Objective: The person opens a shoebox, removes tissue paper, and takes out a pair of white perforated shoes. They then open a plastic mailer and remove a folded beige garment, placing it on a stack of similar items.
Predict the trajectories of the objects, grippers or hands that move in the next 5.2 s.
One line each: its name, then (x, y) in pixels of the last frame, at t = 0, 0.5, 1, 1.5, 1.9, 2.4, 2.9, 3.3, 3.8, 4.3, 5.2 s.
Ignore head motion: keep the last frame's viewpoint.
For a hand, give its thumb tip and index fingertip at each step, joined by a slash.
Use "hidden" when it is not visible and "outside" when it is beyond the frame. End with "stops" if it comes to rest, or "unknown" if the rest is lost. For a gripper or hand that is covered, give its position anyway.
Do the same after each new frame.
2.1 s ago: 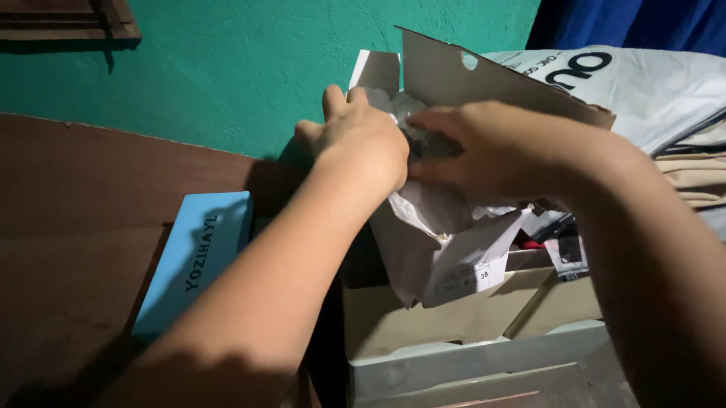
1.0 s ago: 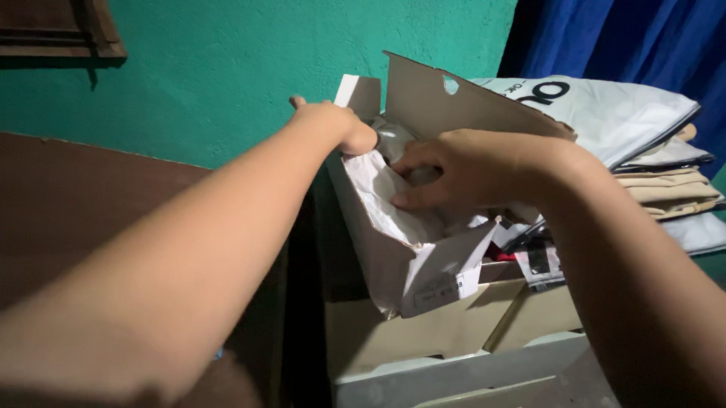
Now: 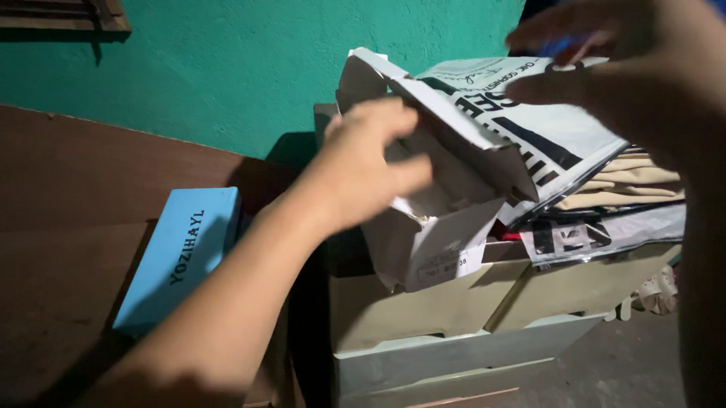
white LEYA shoebox: (429, 181) (419, 186) (426, 177) (416, 138) (431, 136) (427, 164) (443, 212) (445, 212) (434, 210) stops
white tissue paper: (437, 181) (437, 181) (437, 181) (371, 161) (377, 157) (388, 191) (442, 224) (441, 224) (425, 221) (418, 180) (430, 150)
left hand: (425, 164)/(408, 128) (395, 151)/(350, 107) (379, 177)/(347, 132) (366, 218)/(307, 128) (352, 200)/(315, 84) (348, 190)/(315, 109) (431, 185)/(429, 170) (421, 169)/(413, 164) (394, 205)/(394, 184) (412, 165)/(403, 151) (386, 138)/(391, 127)
right hand: (501, 96)/(510, 38) (457, 178)/(453, 123) (548, 126)/(541, 90) (585, 138)/(538, 80) (586, 189)/(552, 76) (609, 176)/(566, 122) (600, 145)/(549, 115) (594, 142)/(547, 116) (524, 179)/(515, 146) (460, 212)/(467, 182) (454, 166)/(472, 128)

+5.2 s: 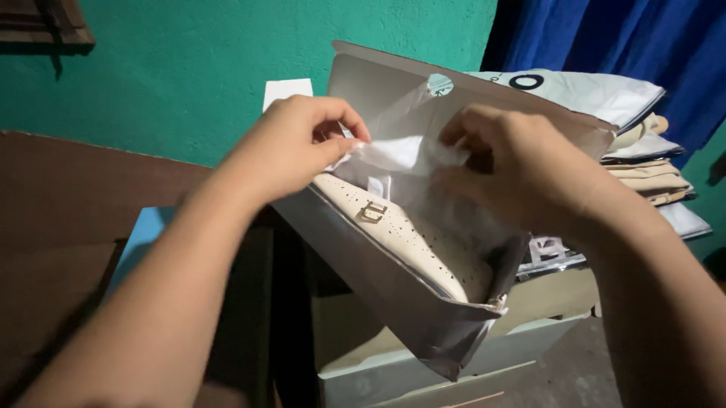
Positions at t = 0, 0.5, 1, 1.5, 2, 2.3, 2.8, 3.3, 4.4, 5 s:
white LEYA shoebox: (414, 221) (414, 221) (410, 226) (396, 216) (394, 212) (398, 212) (397, 211) (406, 223) (396, 222) (396, 222)
white tissue paper: (403, 164) (403, 174) (377, 163) (375, 175) (368, 171) (370, 170) (370, 168) (374, 154) (368, 216) (355, 201)
white perforated loafer: (391, 232) (391, 232) (399, 237) (372, 254) (372, 255) (372, 253) (375, 260) (390, 233) hidden hidden
left hand: (358, 155)/(363, 144) (324, 144)/(333, 134) (366, 186)/(241, 138) (316, 196)/(247, 146) (320, 200)/(245, 152) (323, 200)/(250, 155) (323, 206)/(245, 154) (327, 175)/(252, 106) (292, 153)/(288, 185) (293, 161)/(289, 190)
right hand: (426, 181)/(442, 142) (484, 182)/(481, 182) (376, 178)/(450, 186) (410, 161)/(440, 156) (412, 160)/(438, 161) (414, 161)/(438, 161) (412, 160)/(442, 169) (405, 206)/(417, 77) (424, 228)/(436, 246) (408, 282)/(443, 274)

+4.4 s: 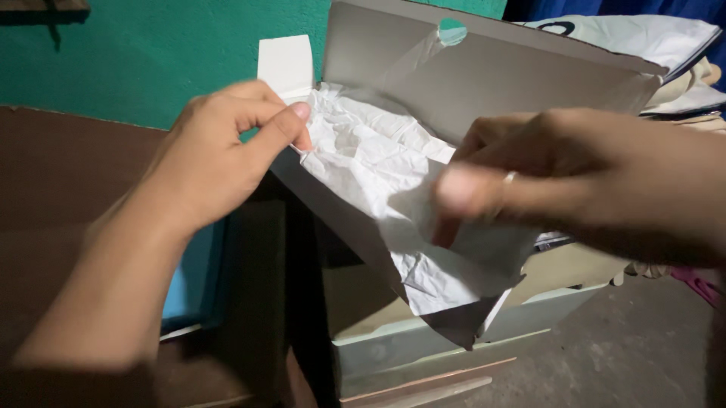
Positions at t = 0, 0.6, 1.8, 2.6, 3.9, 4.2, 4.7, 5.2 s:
white LEYA shoebox: (420, 181) (420, 181) (415, 198) (420, 198) (422, 213) (428, 208) (431, 185) (418, 166)
white tissue paper: (386, 181) (371, 164) (381, 176) (385, 133) stops
left hand: (303, 115)/(300, 151) (305, 123)/(301, 156) (347, 204)/(289, 151) (369, 151)/(309, 131) (396, 182)/(306, 123) (413, 161)/(310, 108) (350, 124)/(345, 105) (483, 233)/(458, 229)
right hand: (447, 195)/(457, 217) (427, 253)/(465, 247) (480, 267)/(498, 241) (525, 250)/(476, 197) (436, 221)/(453, 137) (457, 201)/(435, 141) (496, 104)/(477, 102) (546, 104)/(547, 77)

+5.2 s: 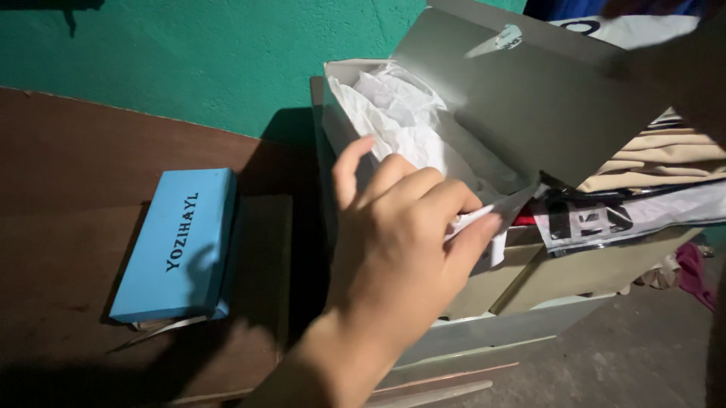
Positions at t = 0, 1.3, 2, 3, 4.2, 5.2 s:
white LEYA shoebox: (437, 153) (437, 150) (439, 149) (447, 144) (420, 146) (400, 152)
left hand: (499, 221)/(473, 217) (511, 239)/(424, 130) (471, 219)/(431, 142) (446, 221)/(397, 141) (389, 109)/(347, 74) (354, 61)/(322, 38)
right hand: (563, 98)/(565, 71) (474, 224)/(506, 210) (471, 217)/(499, 210) (538, 91)/(558, 51) (425, 156)/(410, 109) (418, 230)/(418, 112)

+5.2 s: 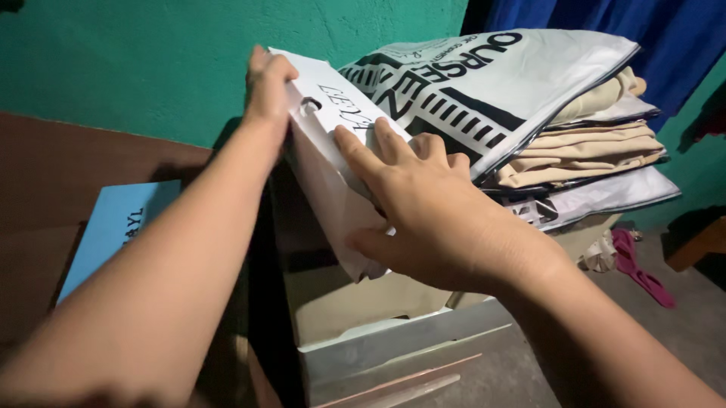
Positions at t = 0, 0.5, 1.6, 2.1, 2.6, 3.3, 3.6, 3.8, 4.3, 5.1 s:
left hand: (290, 69)/(258, 45) (303, 76)/(262, 58) (286, 70)/(242, 56) (290, 67)/(254, 70) (275, 63)/(235, 59) (281, 63)/(260, 68) (263, 66)/(255, 58) (266, 67)/(245, 51) (283, 60)/(253, 47) (315, 96)/(315, 104)
right hand: (353, 239)/(343, 122) (356, 241)/(336, 125) (329, 219)/(313, 112) (326, 215)/(319, 110) (326, 217)/(320, 118) (328, 216)/(321, 114) (325, 200)/(321, 123) (329, 197)/(320, 139) (329, 204)/(334, 117) (329, 208)/(334, 127)

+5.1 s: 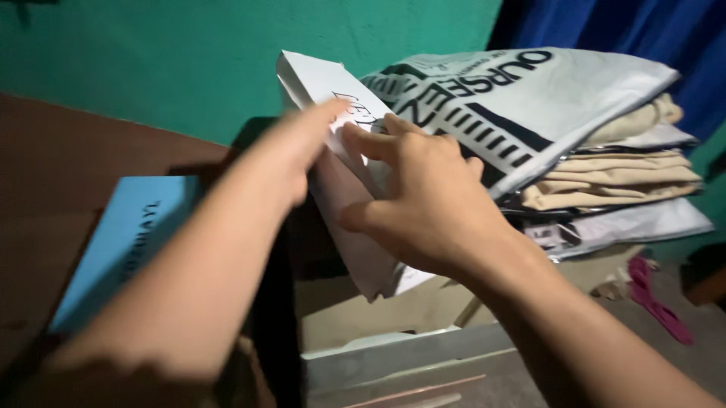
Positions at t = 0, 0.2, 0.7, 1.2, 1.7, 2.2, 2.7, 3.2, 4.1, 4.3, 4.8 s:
white LEYA shoebox: (354, 164) (313, 171) (176, 214) (198, 221) (239, 244) (237, 249) (185, 252) stops
white OURSEEZ plastic mailer with beige garment: (522, 104) (522, 104) (522, 104) (522, 104) (522, 104) (522, 104) (522, 104) (487, 103) (476, 95) (461, 102) (469, 100)
left hand: (343, 103)/(341, 110) (304, 108)/(324, 130) (124, 164)/(175, 168) (180, 190)/(193, 192) (234, 238)/(227, 234) (241, 255)/(214, 230) (310, 105)/(320, 90) (497, 188)/(504, 164) (389, 133)/(387, 130) (325, 138)/(326, 136) (377, 169)/(372, 157)
right hand: (351, 218)/(362, 136) (319, 229)/(312, 127) (207, 226)/(235, 183) (219, 265)/(255, 231) (251, 264)/(254, 291) (232, 282)/(228, 282) (329, 238)/(321, 217) (527, 204)/(520, 187) (437, 155)/(436, 129) (442, 159)/(436, 135) (413, 168)/(410, 146)

